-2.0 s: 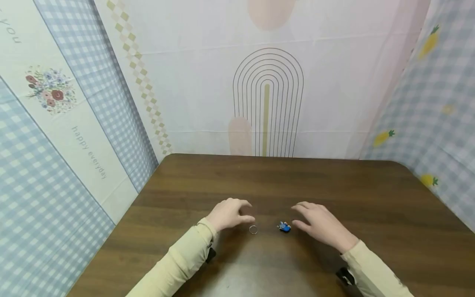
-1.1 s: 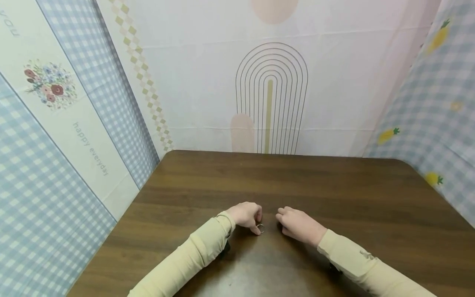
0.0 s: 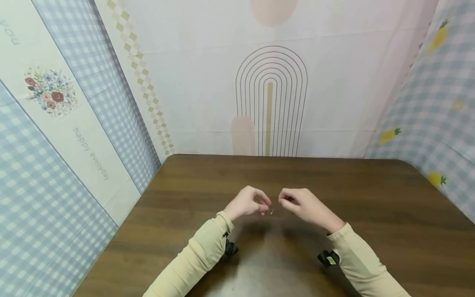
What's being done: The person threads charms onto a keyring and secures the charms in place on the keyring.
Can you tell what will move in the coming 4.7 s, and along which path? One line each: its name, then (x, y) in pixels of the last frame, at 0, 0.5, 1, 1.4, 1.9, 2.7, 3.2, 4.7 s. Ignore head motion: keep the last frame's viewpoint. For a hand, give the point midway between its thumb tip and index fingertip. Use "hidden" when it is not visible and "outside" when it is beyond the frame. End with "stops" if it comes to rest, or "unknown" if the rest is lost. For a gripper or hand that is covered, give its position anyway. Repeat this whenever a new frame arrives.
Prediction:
metal keyring: (269, 211) (277, 182) (278, 186) (279, 187) (281, 187) (285, 188) stops
left hand: (271, 208) (277, 185) (276, 189) (278, 188) (283, 186) (287, 186) stops
right hand: (282, 202) (285, 183) (285, 184) (284, 187) (285, 187) (289, 186) stops

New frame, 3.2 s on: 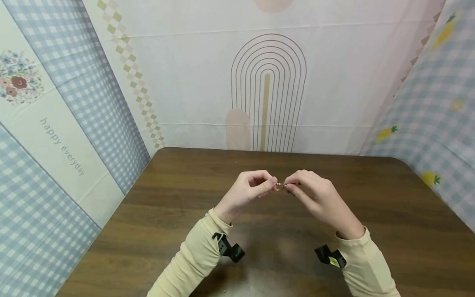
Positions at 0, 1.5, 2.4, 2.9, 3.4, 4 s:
metal keyring: (278, 186) (282, 188) (282, 181) (274, 202) (268, 204) (271, 222)
blue charm with chain: (289, 191) hidden hidden hidden (285, 211) (288, 220)
left hand: (278, 185) (282, 186) (281, 180) (274, 201) (267, 203) (262, 199)
right hand: (287, 190) (287, 190) (298, 178) (275, 203) (281, 211) (290, 190)

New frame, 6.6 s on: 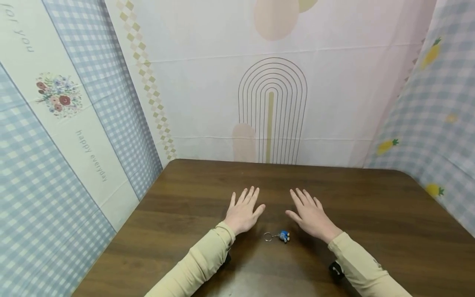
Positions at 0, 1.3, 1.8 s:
metal keyring: (267, 237) (264, 231) (268, 227)
blue charm with chain: (284, 236) (273, 229) (279, 232)
right hand: (289, 200) (270, 232) (275, 223)

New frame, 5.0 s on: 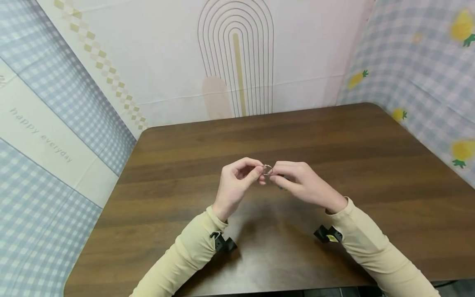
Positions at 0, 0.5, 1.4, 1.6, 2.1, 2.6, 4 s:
metal keyring: (267, 170) (269, 172) (268, 174) (268, 174) (268, 184) (270, 181) (266, 176)
left hand: (266, 169) (267, 171) (267, 173) (268, 173) (270, 183) (269, 186) (267, 179)

